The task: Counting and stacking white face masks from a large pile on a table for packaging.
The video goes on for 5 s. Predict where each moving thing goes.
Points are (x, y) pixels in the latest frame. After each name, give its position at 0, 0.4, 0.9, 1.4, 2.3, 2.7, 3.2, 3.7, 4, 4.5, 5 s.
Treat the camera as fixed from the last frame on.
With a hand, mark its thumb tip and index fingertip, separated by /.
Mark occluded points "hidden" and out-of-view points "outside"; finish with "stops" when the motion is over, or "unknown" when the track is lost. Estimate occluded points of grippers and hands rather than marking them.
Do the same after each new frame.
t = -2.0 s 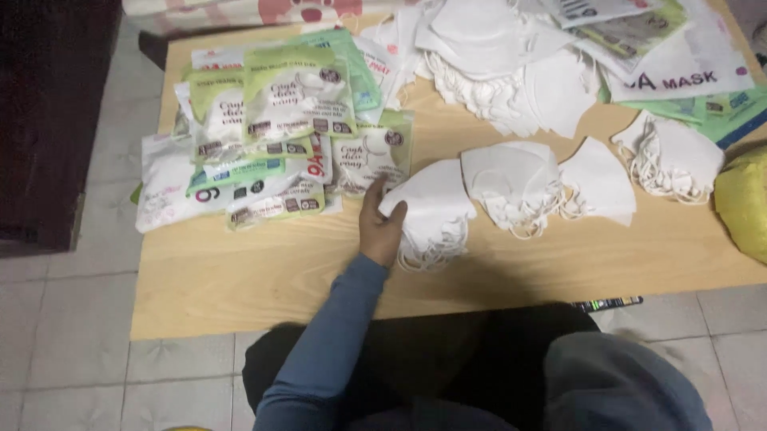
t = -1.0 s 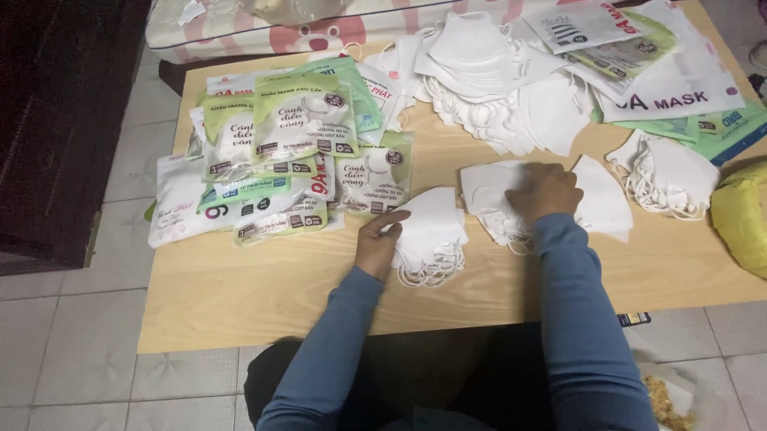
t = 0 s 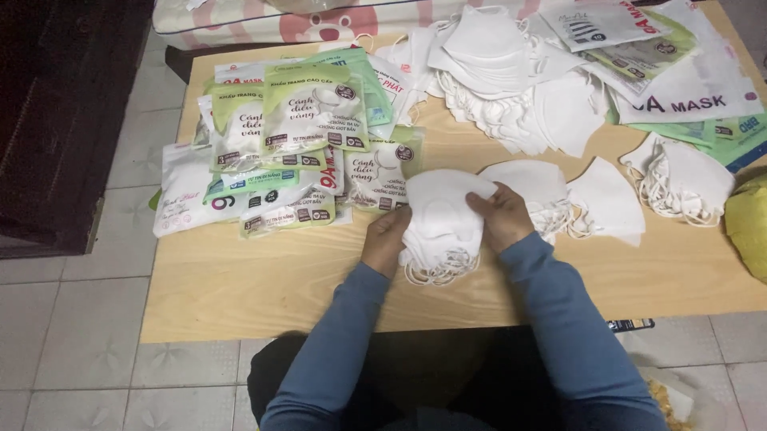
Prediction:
white face mask: (446, 201) (460, 197) (434, 212) hidden hidden hidden hidden hidden hidden hidden hidden
white face mask: hidden hidden (501, 189) (521, 173) (434, 215) hidden hidden hidden hidden hidden hidden
white face mask: hidden hidden hidden hidden (513, 194) (500, 184) (439, 212) (437, 209) hidden hidden hidden
white face mask: hidden hidden hidden hidden hidden hidden (520, 187) (504, 173) (429, 207) (436, 217) (440, 214)
white face mask: hidden hidden hidden hidden hidden hidden hidden hidden (521, 195) (521, 195) (533, 186)
left hand: (412, 200)/(420, 205) (405, 205)/(411, 205) (403, 205)/(403, 196) (410, 212)/(415, 204) (410, 215)/(399, 190) (412, 205)/(412, 204) (411, 212)/(411, 210) (410, 209)/(411, 202) (397, 201)/(407, 199) (405, 214)/(402, 192) (411, 212)/(413, 201)
right hand: (471, 193)/(475, 184) (494, 181)/(494, 172) (501, 176)/(510, 167) (540, 169)/(546, 164) (534, 197)/(554, 182) (529, 180)/(529, 176) (508, 201)/(520, 184) (518, 181)/(521, 174) (429, 237)/(428, 225) (501, 221)/(505, 209) (509, 214)/(516, 206)

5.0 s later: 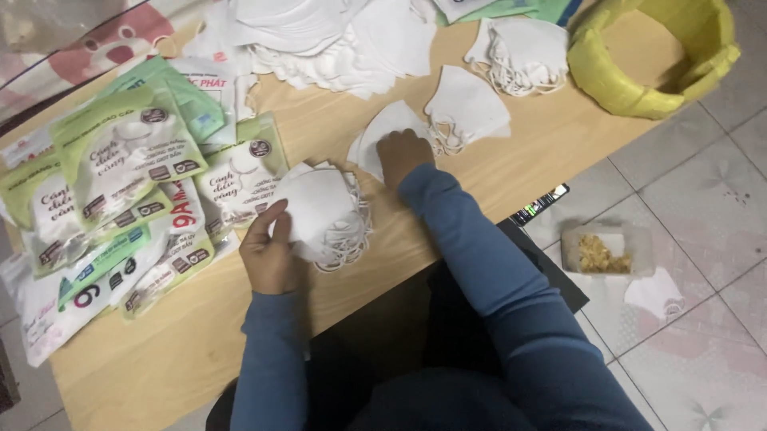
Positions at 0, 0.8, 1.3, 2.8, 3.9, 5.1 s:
white face mask: (391, 132) (369, 136) (312, 209) hidden hidden hidden
white face mask: hidden hidden hidden (385, 140) (325, 207) hidden
white face mask: hidden hidden hidden hidden (388, 148) (370, 129)
left hand: (283, 216)/(280, 204) (279, 214)/(284, 210) (281, 218)/(284, 214) (287, 226)/(271, 208) (287, 224)/(291, 219) (276, 224)/(279, 210)
right hand: (387, 167)/(390, 157) (367, 145)/(367, 147) (337, 187)/(332, 183) (382, 181)/(380, 171) (368, 186)/(365, 173) (401, 135)/(395, 130)

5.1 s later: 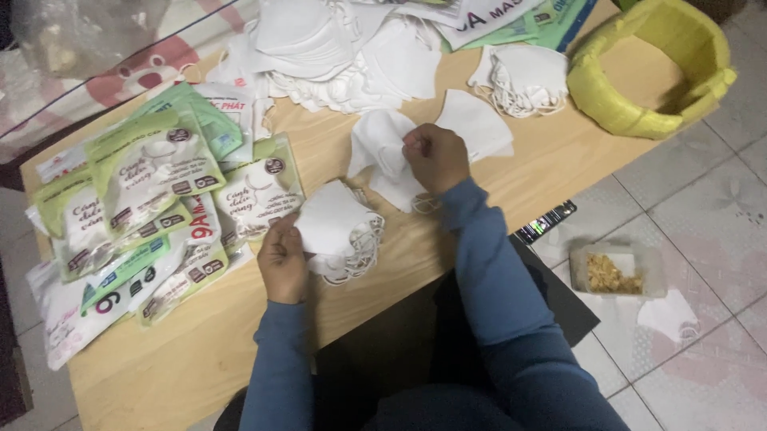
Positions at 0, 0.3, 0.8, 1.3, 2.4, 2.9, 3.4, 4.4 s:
white face mask: (381, 141) (327, 217) (325, 218) hidden hidden hidden hidden hidden
white face mask: hidden (410, 165) (405, 159) (388, 167) (340, 215) hidden hidden hidden
white face mask: hidden hidden hidden hidden (393, 177) (327, 229) (331, 217) hidden
white face mask: (476, 125) (476, 125) (476, 125) (476, 125) (476, 125) (476, 125) (466, 117) (322, 225)
left hand: (289, 229)/(292, 216) (287, 216)/(304, 214) (305, 229)/(265, 213) (310, 232)/(302, 221) (314, 237)/(313, 223) (305, 224)/(315, 224) (321, 231)/(273, 209) (301, 229)/(305, 238)
right hand: (411, 147)/(405, 142) (352, 205)/(347, 202) (395, 194)/(396, 183) (392, 172)/(391, 172) (413, 173)/(416, 165) (343, 223)/(342, 211) (449, 143)/(465, 129) (336, 242)/(340, 237)

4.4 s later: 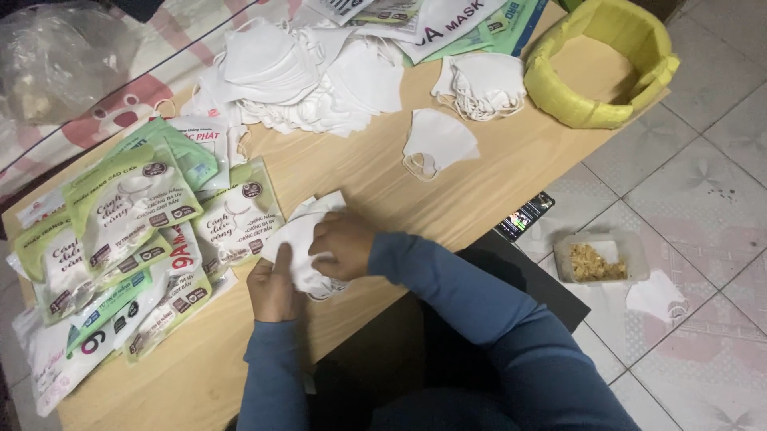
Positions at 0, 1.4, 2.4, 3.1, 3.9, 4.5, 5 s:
stack of white face masks: (309, 249) (309, 255) (310, 243) (303, 233) (293, 240) (302, 245) (303, 242)
white face mask: (441, 139) (289, 238) hidden hidden hidden hidden hidden
bunch of white face masks: hidden hidden (366, 165) (401, 189) stops
left hand: (282, 248)/(287, 257) (280, 239)/(273, 236) (289, 238)/(286, 234) (271, 233)/(262, 226) (267, 231)/(260, 216) (294, 230)/(274, 214) (279, 246)/(280, 229)
right hand: (316, 257)/(320, 252) (309, 241)/(309, 240) (359, 196)/(360, 163) (328, 212)/(325, 196) (304, 220)/(302, 202) (304, 227)/(292, 195) (369, 164)/(368, 146)

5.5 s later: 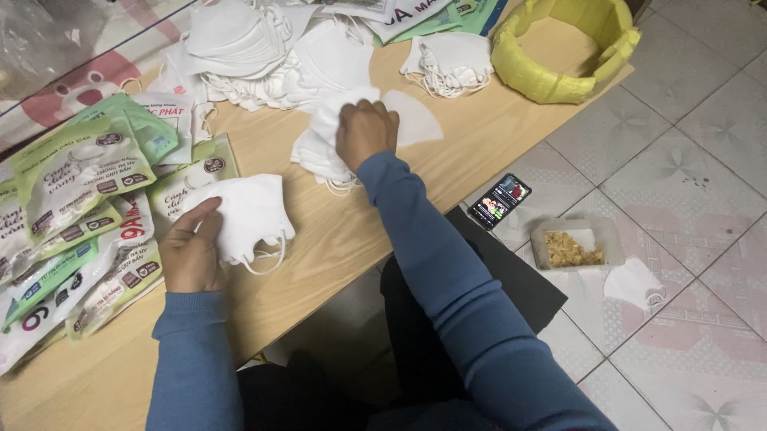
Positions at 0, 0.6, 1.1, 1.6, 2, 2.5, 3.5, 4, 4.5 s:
stack of white face masks: (246, 218) (255, 229) (259, 218) (256, 217) (255, 224) (260, 217) (268, 226) (268, 218) (273, 223)
white face mask: (338, 113) (247, 208) (255, 206) hidden hidden hidden hidden hidden hidden
white face mask: hidden hidden (335, 131) (289, 127) (250, 207) (258, 205) hidden hidden hidden
white face mask: hidden hidden hidden hidden hidden (335, 130) (257, 201) (264, 202) hidden
left hand: (217, 217)/(215, 202) (218, 208)/(222, 205) (215, 207)/(219, 209) (218, 208)/(224, 204) (229, 199)/(235, 200) (225, 215)/(217, 197) (240, 207)/(243, 204) (237, 215)/(229, 201) (242, 219)/(246, 206)
right hand: (348, 128)/(344, 125) (262, 200)/(258, 199) (353, 146)/(354, 141) (311, 138)/(313, 131) (272, 210)/(270, 203) (344, 150)/(345, 146) (276, 199)/(270, 196) (344, 150)/(345, 143) (334, 142)/(334, 139)

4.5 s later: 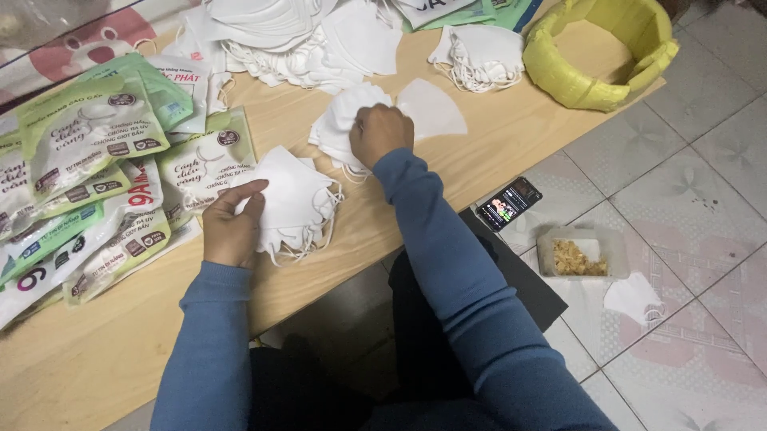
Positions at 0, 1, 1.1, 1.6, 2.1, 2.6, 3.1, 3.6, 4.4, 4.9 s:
stack of white face masks: (291, 204) (300, 202) (300, 204) (296, 207) (288, 203) (284, 220) (295, 211) (290, 212) (297, 210) (285, 217)
white face mask: (350, 113) (291, 187) (291, 189) hidden hidden hidden hidden hidden hidden hidden
white face mask: hidden hidden hidden (351, 116) (354, 109) (272, 184) (293, 196) hidden hidden hidden
white face mask: hidden hidden hidden hidden hidden hidden (351, 113) (285, 147) (294, 196) hidden
white face mask: hidden hidden hidden hidden hidden hidden hidden hidden (350, 112) (271, 195)
left hand: (260, 197)/(265, 183) (269, 188)/(274, 184) (271, 188)/(277, 185) (259, 192)/(257, 190) (250, 194)/(240, 173) (245, 181)/(249, 182) (260, 203)/(265, 185) (251, 180)/(267, 186) (273, 201)/(263, 180) (237, 171)/(265, 183)
right hand: (359, 127)/(358, 124) (363, 146)/(363, 131) (364, 145)/(363, 136) (351, 148)/(356, 124) (356, 123)/(355, 123) (270, 203)/(278, 202) (352, 143)/(353, 137) (304, 162)/(301, 160) (352, 141)/(353, 138) (283, 200)/(287, 199)

